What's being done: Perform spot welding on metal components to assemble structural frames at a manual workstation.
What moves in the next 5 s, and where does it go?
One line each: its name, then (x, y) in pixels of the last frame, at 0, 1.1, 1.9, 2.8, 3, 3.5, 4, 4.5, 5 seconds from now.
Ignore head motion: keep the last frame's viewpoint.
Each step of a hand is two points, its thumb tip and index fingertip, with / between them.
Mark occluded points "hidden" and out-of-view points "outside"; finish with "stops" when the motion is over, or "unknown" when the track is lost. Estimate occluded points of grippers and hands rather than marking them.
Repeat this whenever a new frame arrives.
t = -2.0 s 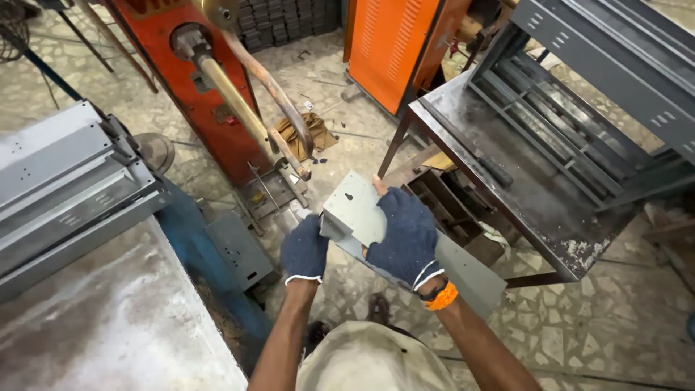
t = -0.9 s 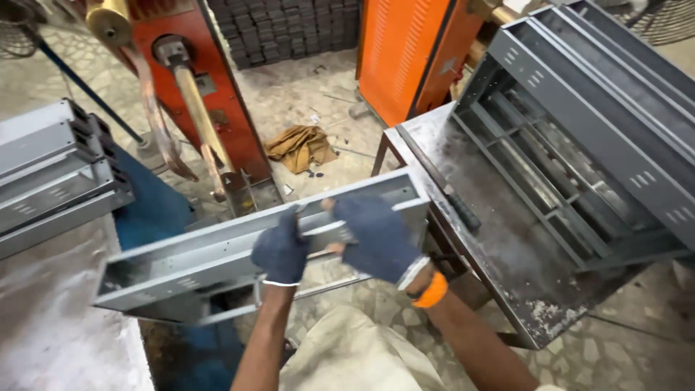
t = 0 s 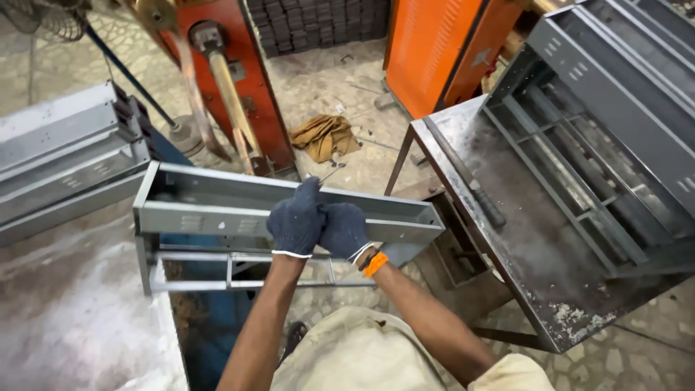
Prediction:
grey sheet-metal frame: (288, 230) (246, 298) (220, 254) (209, 235) (208, 229) (200, 228) (209, 223) (205, 227) (202, 223)
small flat metal strip: (328, 175) (241, 214) (186, 175) (180, 155) (182, 156) (214, 197) (271, 149) (252, 144) (243, 141)
left hand: (315, 204)/(318, 183) (238, 224)/(248, 237) (174, 185)/(190, 198) (171, 163)/(187, 176) (172, 167)/(189, 181) (196, 197)/(204, 195) (211, 167)/(198, 155) stops
right hand: (312, 221)/(317, 222) (309, 263)/(310, 234) (237, 232)/(261, 165) (237, 205)/(251, 148) (235, 206)/(253, 147) (221, 206)/(232, 186) (280, 153)/(282, 151) (259, 148)/(252, 138) (245, 138)/(238, 140)

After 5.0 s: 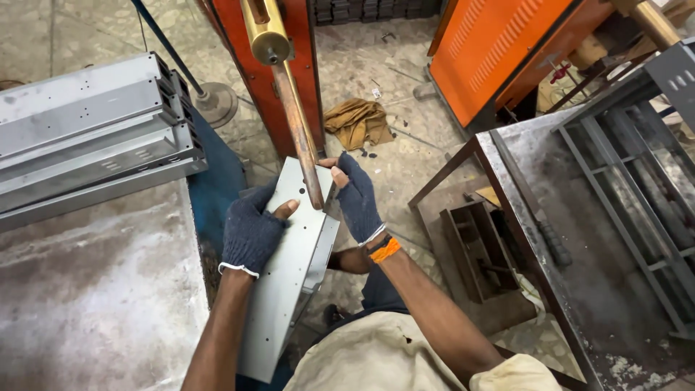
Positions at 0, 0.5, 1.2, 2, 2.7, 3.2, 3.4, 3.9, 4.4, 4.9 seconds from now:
grey sheet-metal frame: (285, 261) (282, 266) (282, 271) (280, 275) (281, 273) (278, 276) (277, 271) (278, 265) (272, 256) (271, 257)
small flat metal strip: (330, 168) (331, 169) (337, 176) (336, 187) (339, 185) (336, 189) (337, 190) (337, 190) (327, 216) (328, 215)
right hand: (335, 167)/(324, 166) (334, 170)/(325, 165) (332, 183)/(325, 171) (331, 191)/(323, 180) (335, 191)/(330, 180) (333, 192)/(330, 184) (333, 191)/(328, 184) (335, 202)/(335, 180) (313, 222)/(334, 181) (312, 226)/(334, 183)

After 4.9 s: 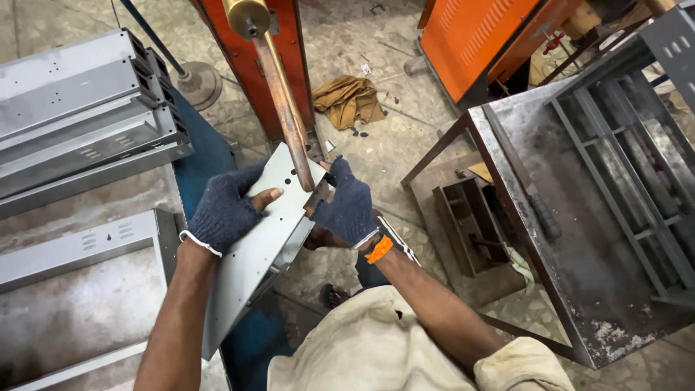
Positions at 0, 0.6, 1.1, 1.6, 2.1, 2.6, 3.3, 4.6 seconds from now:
grey sheet-metal frame: (261, 241) (259, 236) (265, 246) (272, 244) (252, 244) (240, 245) (236, 240) (337, 325)
small flat metal strip: (318, 197) (319, 189) (321, 192) (325, 189) hidden hidden hidden (425, 219)
left hand: (281, 190)/(269, 171) (279, 185)/(272, 166) (280, 172)/(273, 161) (281, 172)/(270, 163) (278, 171)/(268, 162) (267, 176)/(258, 175) (269, 175)/(259, 175) (360, 234)/(346, 249)
right hand: (302, 209)/(323, 163) (304, 197)/(327, 161) (312, 195)/(323, 154) (317, 188)/(327, 150) (324, 204)/(336, 161) (324, 200)/(324, 175) (331, 210)/(324, 186) (438, 221)/(442, 223)

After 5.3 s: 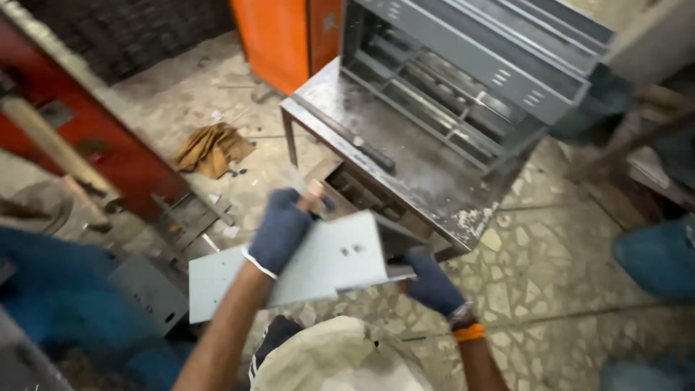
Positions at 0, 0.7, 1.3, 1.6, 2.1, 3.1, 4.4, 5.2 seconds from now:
grey sheet-metal frame: (304, 266) (375, 203) (445, 128) (457, 97) (454, 95) (396, 99) stops
grey sheet-metal frame: outside outside outside outside outside outside outside (195, 308)
small flat metal strip: (324, 199) (239, 105) (269, 98) (317, 94) (329, 109) (250, 215) hidden hidden
left hand: (321, 191)/(323, 216) (257, 99)/(275, 101) (279, 93)/(287, 87) (327, 91)/(332, 108) (340, 109)/(344, 116) (257, 211)/(267, 232) (127, 354)/(123, 362) (262, 207)/(271, 211)
right hand: (397, 280)/(402, 258) (356, 194)/(385, 186) (391, 80)/(425, 76) (396, 52)/(418, 47) (400, 57)/(406, 42) (239, 210)/(244, 210) (160, 311)/(169, 301) (287, 209)/(275, 212)

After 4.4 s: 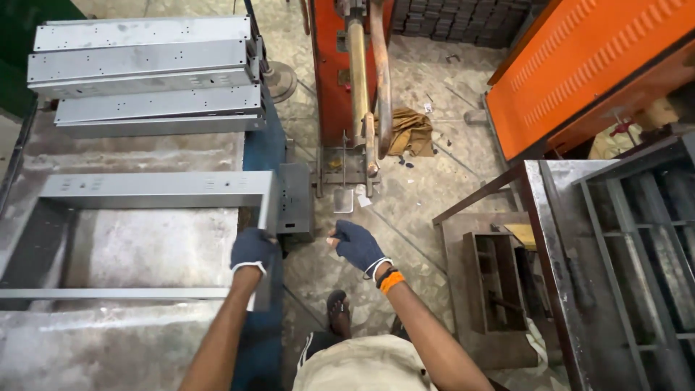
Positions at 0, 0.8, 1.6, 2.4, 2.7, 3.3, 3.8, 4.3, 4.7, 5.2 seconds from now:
grey sheet-metal frame: (141, 239) (439, 294) (560, 300) (459, 249) (443, 233) (416, 206) (413, 200) (418, 194) (419, 194) (414, 192)
small flat metal strip: hidden hidden (441, 269) (391, 252) (385, 250) (345, 170) (346, 166) (351, 165) hidden hidden
left hand: (273, 239)/(265, 240) (497, 256)/(492, 260) (434, 249)/(452, 261) (392, 232)/(406, 239) (391, 233)/(405, 235) (340, 181)/(345, 166) (355, 162)/(357, 148) (366, 164)/(362, 144) (376, 169)/(362, 146) (379, 168)/(366, 136)
right hand: (329, 240)/(336, 236) (467, 248)/(453, 240) (461, 239)/(446, 218) (413, 191)/(429, 157) (392, 222)/(427, 157) (399, 218)/(438, 164) (398, 215)/(436, 158) stops

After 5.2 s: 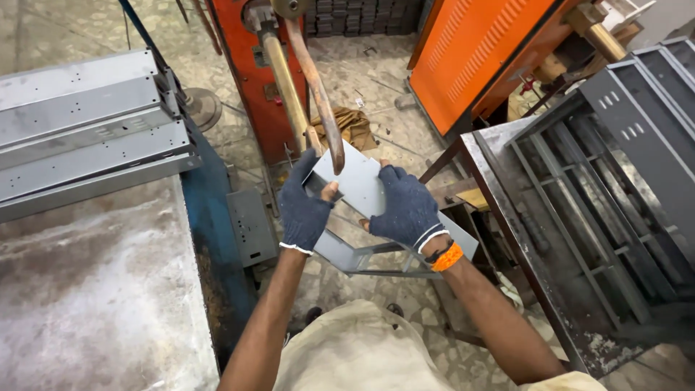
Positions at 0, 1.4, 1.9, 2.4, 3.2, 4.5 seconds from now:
left hand: (335, 185)/(314, 156) (310, 180)/(299, 163) (312, 175)/(303, 159) (317, 177)/(316, 160) (319, 171)/(316, 160) (348, 200)/(316, 164)

